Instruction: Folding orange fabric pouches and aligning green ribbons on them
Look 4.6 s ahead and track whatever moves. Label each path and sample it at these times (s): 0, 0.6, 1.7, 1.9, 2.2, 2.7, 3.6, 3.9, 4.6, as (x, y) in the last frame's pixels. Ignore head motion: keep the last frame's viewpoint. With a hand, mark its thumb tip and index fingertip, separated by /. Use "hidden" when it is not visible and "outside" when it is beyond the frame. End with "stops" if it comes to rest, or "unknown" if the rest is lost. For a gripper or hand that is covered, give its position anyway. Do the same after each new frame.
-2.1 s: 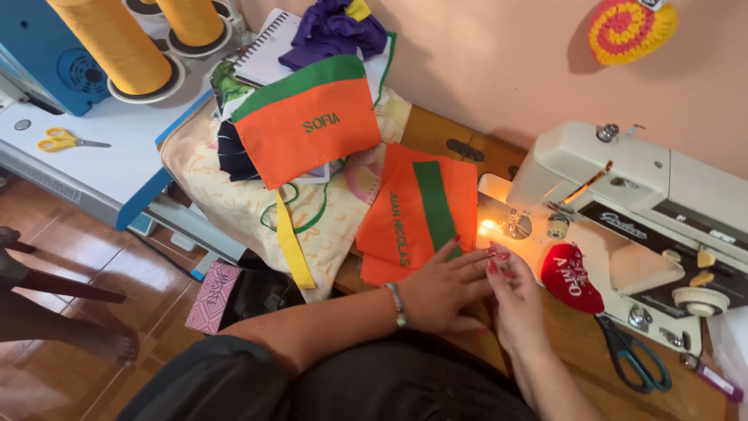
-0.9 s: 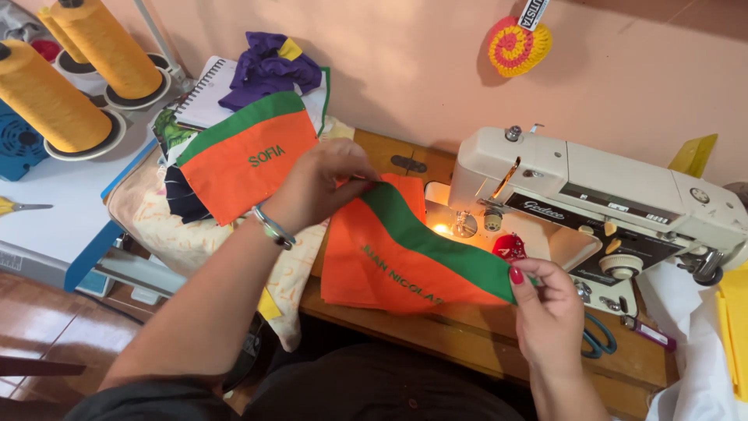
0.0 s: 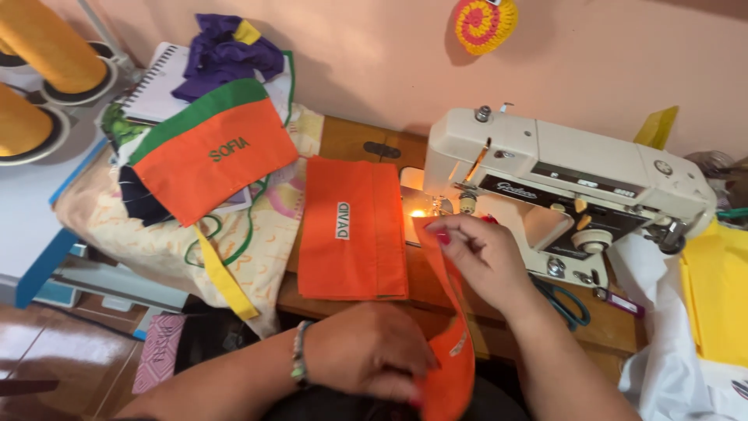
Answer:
orange pouch with green band, embroidered JUAN NICOLAS: (453, 322) (455, 315) (412, 317) (408, 322) (404, 329) stops
small metal sewing pin: hidden hidden hidden hidden hidden hidden hidden (506, 248) (430, 274)
left hand: (421, 397)/(423, 381) (448, 404)/(447, 394) (424, 278)/(431, 258) (424, 278)/(432, 266) (425, 282)/(430, 270) (421, 284)/(424, 279) (418, 282)/(423, 276) (414, 281)/(420, 277) (418, 276)/(425, 284)
right hand: (441, 234)/(429, 233) (463, 229)/(467, 216) (447, 284)/(454, 271) (436, 285)/(439, 270) (440, 282)/(439, 267) (440, 283)/(430, 276) (502, 259)/(505, 254) (514, 255)/(515, 256) (440, 282)/(447, 284)

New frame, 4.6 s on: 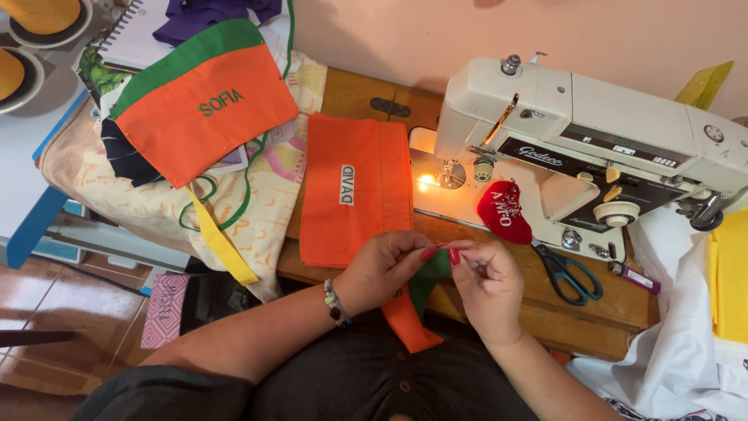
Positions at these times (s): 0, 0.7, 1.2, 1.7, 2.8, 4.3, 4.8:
left hand: (430, 248)/(437, 257) (423, 247)/(431, 246) (424, 253)/(436, 245) (433, 260)/(446, 261) (433, 260)/(441, 264) (431, 252)/(448, 260) (432, 264)/(438, 259)
right hand: (453, 255)/(460, 257) (441, 246)/(439, 241) (439, 248)/(440, 245) (454, 245)/(463, 246) (456, 254)/(464, 260) (451, 256)/(453, 249) (459, 248)/(449, 237)

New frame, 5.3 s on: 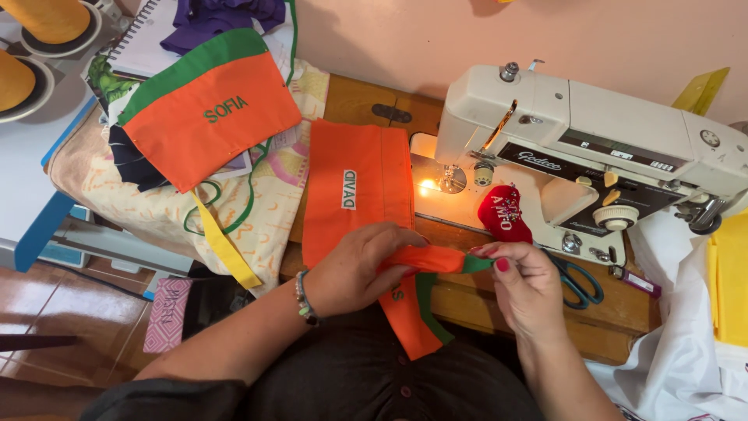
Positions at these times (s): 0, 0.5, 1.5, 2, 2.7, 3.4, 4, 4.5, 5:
orange pouch with green band, embroidered JUAN NICOLAS: (415, 292) (427, 293) (439, 296) (437, 304) (438, 295) (431, 285) (432, 286) (430, 290) (423, 296)
small metal sewing pin: hidden hidden hidden hidden hidden hidden (512, 217) (482, 229) (441, 245)
left hand: (413, 267)/(425, 239) (409, 247)/(435, 227) (431, 265)/(427, 227) (431, 275)/(439, 254) (422, 252)/(423, 248) (406, 247)/(407, 247) (405, 247)/(406, 246) (411, 251)/(413, 250) (414, 261)/(417, 266)
right hand: (496, 258)/(490, 255) (527, 274)/(521, 268) (517, 246)/(517, 243) (512, 264)/(510, 262) (489, 242)/(489, 244) (524, 225)/(522, 215) (510, 224)/(512, 219) (484, 249)/(478, 249) (448, 238)/(446, 245)

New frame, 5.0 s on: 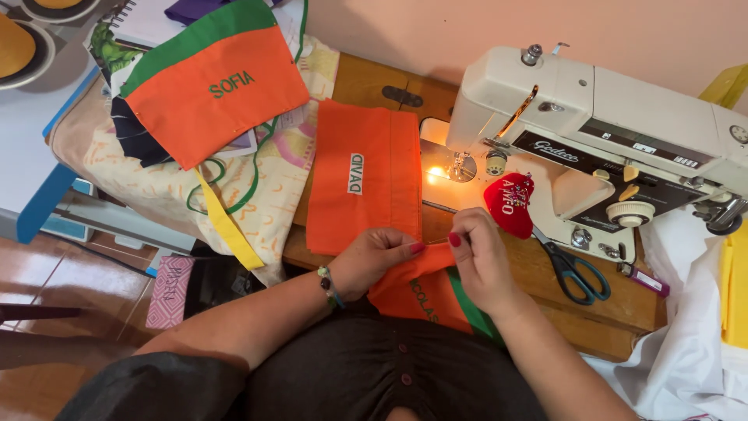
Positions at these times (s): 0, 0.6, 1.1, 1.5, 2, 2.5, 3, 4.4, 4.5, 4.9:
orange pouch with green band, embroidered JUAN NICOLAS: (428, 288) (428, 294) (423, 295) (421, 296) (424, 298) (432, 300) (437, 302) (442, 294) stops
small metal sewing pin: (449, 237) (441, 252) hidden hidden hidden hidden hidden hidden hidden hidden
left hand: (420, 252)/(422, 257) (419, 249)/(420, 260) (416, 250)/(417, 263) (421, 257)/(425, 264) (422, 264)/(424, 267) (428, 268)/(445, 278) (425, 263)/(441, 271) (441, 246)/(446, 235) (440, 244)/(445, 233) (433, 240)/(436, 243)
right hand: (457, 231)/(454, 237) (449, 249)/(450, 248) (437, 264)/(442, 262) (439, 263)/(441, 263) (442, 269)/(444, 266) (450, 273)/(455, 270) (459, 267)/(449, 257) (459, 249)/(451, 242) (460, 244)/(453, 237) (448, 247)/(449, 240)

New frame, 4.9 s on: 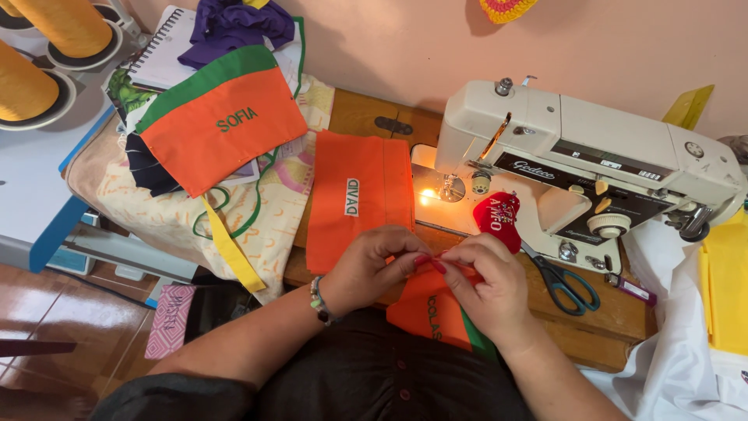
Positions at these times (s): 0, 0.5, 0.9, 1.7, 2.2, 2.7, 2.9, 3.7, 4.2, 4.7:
orange pouch with green band, embroidered JUAN NICOLAS: (435, 306) (436, 308) (433, 309) (432, 311) (431, 312) (441, 304) (454, 285) (422, 291) (415, 288) (415, 283)
left hand: (425, 255)/(428, 257) (429, 259)/(432, 253) (424, 253)/(424, 260) (432, 268)/(430, 272) (434, 276)/(428, 273) (435, 276)/(433, 228) (422, 276)/(424, 230) (451, 272)/(454, 265) (447, 270)/(453, 261) (439, 252)/(446, 249)
right hand: (440, 261)/(440, 254) (439, 260)/(442, 260) (436, 265)/(437, 264) (433, 274)/(438, 265) (430, 281)/(438, 271) (451, 256)/(454, 258) (489, 218)/(498, 219) (471, 264)/(478, 262) (455, 269)/(460, 267) (447, 260)/(451, 253)

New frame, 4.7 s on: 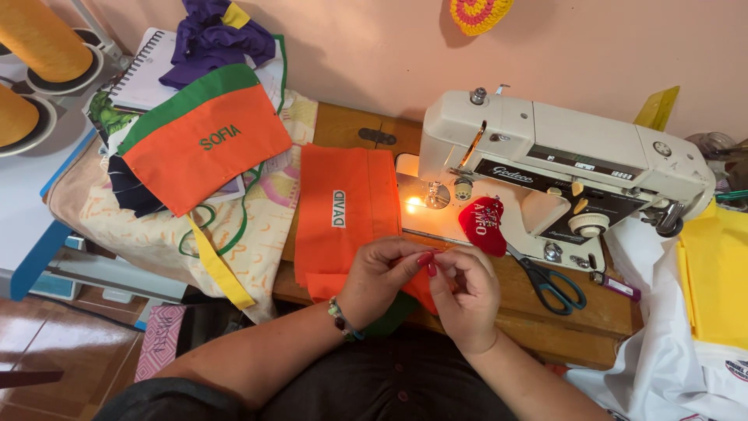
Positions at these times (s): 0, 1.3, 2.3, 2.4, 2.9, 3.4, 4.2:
small metal sewing pin: hidden hidden (488, 245) (479, 248) (434, 267) (423, 259) hidden
left hand: (426, 258)/(433, 255) (417, 269)/(423, 269) (423, 268)/(430, 267) (424, 269)/(431, 267) (423, 270)/(430, 267) (420, 265)/(424, 266) (427, 271)/(435, 264)
right hand: (434, 266)/(438, 259) (487, 237)/(490, 226) (500, 243)/(506, 247) (460, 269)/(466, 268) (442, 267)/(449, 268) (431, 268)/(435, 270) (434, 261)/(435, 262)

